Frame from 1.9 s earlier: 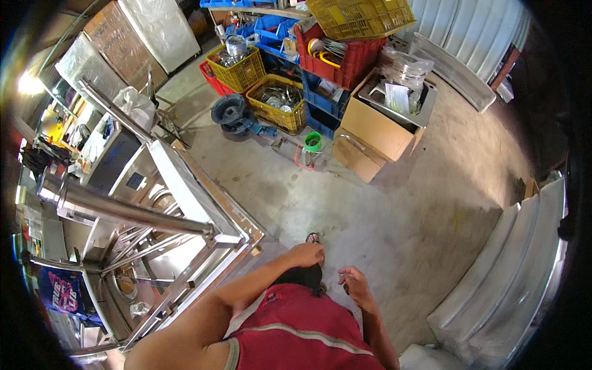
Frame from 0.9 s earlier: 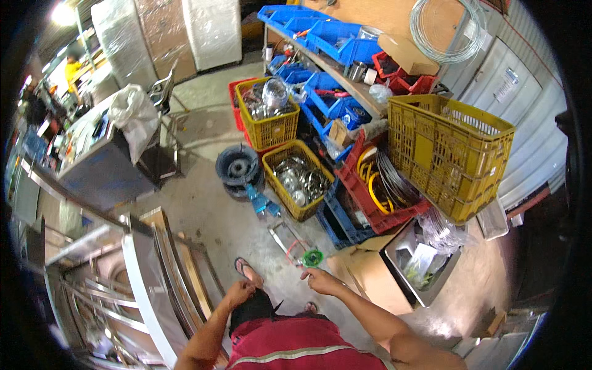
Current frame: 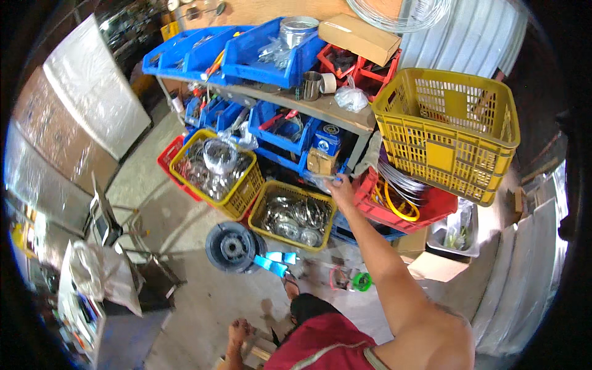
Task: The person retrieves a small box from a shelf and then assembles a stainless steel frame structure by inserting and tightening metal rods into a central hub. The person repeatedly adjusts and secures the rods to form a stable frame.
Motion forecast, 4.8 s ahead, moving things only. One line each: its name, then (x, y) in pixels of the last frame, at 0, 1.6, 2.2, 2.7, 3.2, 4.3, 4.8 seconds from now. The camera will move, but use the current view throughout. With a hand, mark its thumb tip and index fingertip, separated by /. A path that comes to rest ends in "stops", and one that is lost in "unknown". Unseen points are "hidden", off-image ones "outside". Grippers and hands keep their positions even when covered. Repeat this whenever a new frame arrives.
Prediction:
blue square tin: (326, 142) (335, 198) (341, 200) (335, 200) (309, 226) (259, 260) (277, 345)
blue tin lid: hidden (295, 169) (332, 154) (330, 135) (330, 135) hidden hidden
left hand: (244, 320)/(248, 324) (303, 167)/(300, 165) (338, 163)/(326, 140) (339, 213)/(334, 184) (306, 231)/(305, 207) (250, 252)/(254, 251) (265, 356)/(262, 347)
right hand: (325, 180)/(338, 176) (324, 219)/(355, 198) (330, 221)/(365, 202) (322, 223)/(350, 197) (307, 245)/(328, 218) (275, 275)/(275, 236) (278, 318)/(274, 321)

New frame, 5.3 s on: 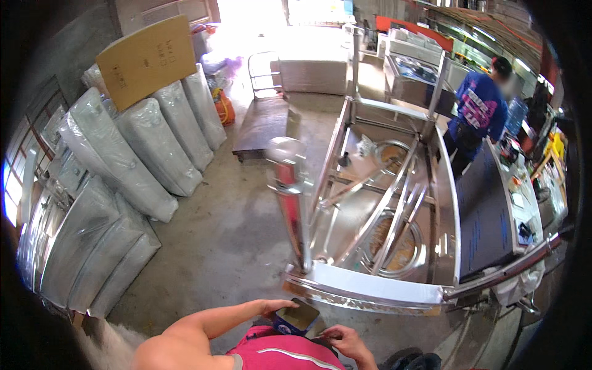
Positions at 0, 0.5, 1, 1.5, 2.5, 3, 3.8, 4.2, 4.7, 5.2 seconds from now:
blue square tin: (296, 318) (218, 252) (262, 176) (357, 159) (363, 166) (361, 166) (361, 160) stops
left hand: (300, 304)/(298, 313) (210, 240)/(215, 243) (253, 160)/(264, 156) (340, 123)/(346, 121) (360, 135)/(371, 143) (358, 151)/(366, 151) (366, 146)/(371, 149) (365, 143)/(368, 146) (368, 140)/(371, 141) (377, 132)/(379, 133)
right hand: (326, 338)/(325, 333) (228, 241)/(228, 241) (268, 175)/(283, 169) (358, 160)/(369, 163) (365, 167)/(371, 173) (367, 169)/(372, 175) (367, 158)/(370, 160) (364, 149)/(370, 154) (366, 149)/(369, 152) (362, 167)/(364, 171)

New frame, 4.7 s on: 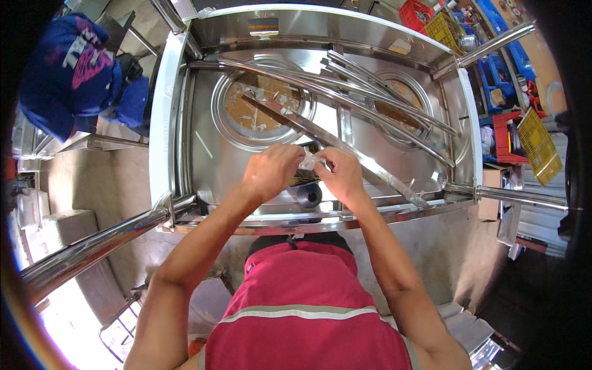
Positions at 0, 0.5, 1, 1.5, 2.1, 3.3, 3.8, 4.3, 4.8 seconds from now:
clear plastic bag: (308, 160) (237, 164) stops
short stainless steel tube: (373, 79) (373, 79) (373, 79) (373, 79) (373, 79) (363, 80) (370, 87) (115, 237) (93, 153)
left hand: (296, 161)/(296, 155) (222, 143)/(218, 138) (302, 169)/(304, 164) (284, 168)/(285, 163) (301, 168)/(301, 168) (276, 221)/(271, 211) (230, 263)/(226, 250) (107, 248)/(115, 226) (71, 152)/(78, 138)
right hand: (317, 163)/(319, 155) (346, 164)/(346, 158) (338, 171)/(341, 170) (338, 173)/(341, 171) (338, 176)/(336, 174) (386, 94)/(386, 88) (403, 129)/(421, 120) (161, 283)/(163, 264) (127, 212)/(135, 206)

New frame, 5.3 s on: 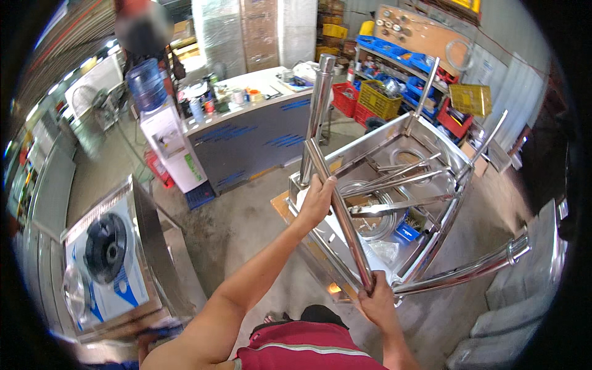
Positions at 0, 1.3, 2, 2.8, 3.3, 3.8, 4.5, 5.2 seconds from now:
short stainless steel tube: (340, 213) (382, 202) (410, 201) (392, 212) (379, 204) (382, 207) (375, 179) (378, 200)
left hand: (332, 178)/(327, 184) (342, 150)/(346, 163) (338, 140)/(349, 153) (331, 146)/(341, 153) (311, 155)/(321, 167) (311, 100)/(335, 110) (323, 148)/(330, 135) (314, 151)/(321, 139)
right hand: (362, 289)/(371, 279) (413, 269)/(413, 270) (450, 237)/(447, 231) (429, 254)/(425, 250) (442, 275)/(442, 264) (449, 277)/(451, 266) (452, 275)/(450, 264) (447, 273)/(442, 263)

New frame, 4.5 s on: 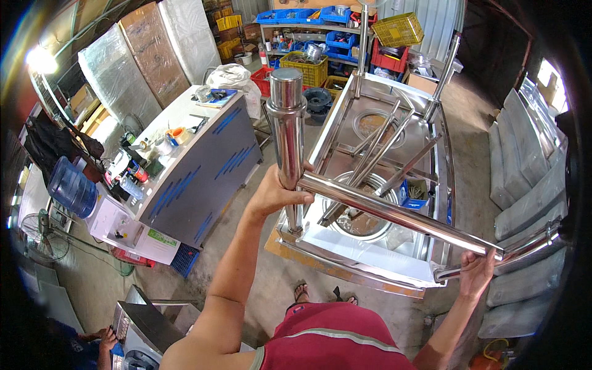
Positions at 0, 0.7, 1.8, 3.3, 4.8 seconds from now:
short stainless steel tube: (402, 216) (396, 220) (425, 248) (392, 258) (407, 184)
left hand: (315, 200)/(310, 171) (295, 196)/(294, 174) (417, 240)/(428, 238) (435, 288)/(416, 289) (432, 213)/(420, 210)
right hand: (493, 251)/(487, 240) (489, 254)/(481, 245) (449, 291)/(453, 257) (399, 193)/(397, 190) (436, 207)/(433, 208)

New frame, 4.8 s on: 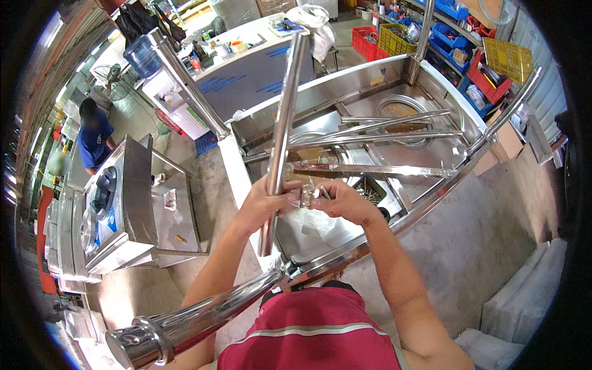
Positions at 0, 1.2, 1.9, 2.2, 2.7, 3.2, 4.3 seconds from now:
short stainless steel tube: (282, 143) (357, 147) (172, 170) (181, 179) (202, 163) (214, 173) (224, 182)
metal bolts with washers: (314, 192) hidden (312, 340) (285, 337) (292, 332) (276, 329) hidden
left hand: (292, 198)/(289, 185) (293, 233)/(294, 211) (196, 197)/(208, 179) (174, 177)/(193, 169) (198, 172)/(221, 166) (203, 164)/(221, 161) (213, 172)/(230, 170)
right hand: (313, 203)/(315, 203) (304, 222)/(307, 198) (305, 340)/(319, 335) (285, 342)/(298, 339) (287, 336)/(302, 333) (276, 336)/(286, 331) (266, 312)/(282, 309)

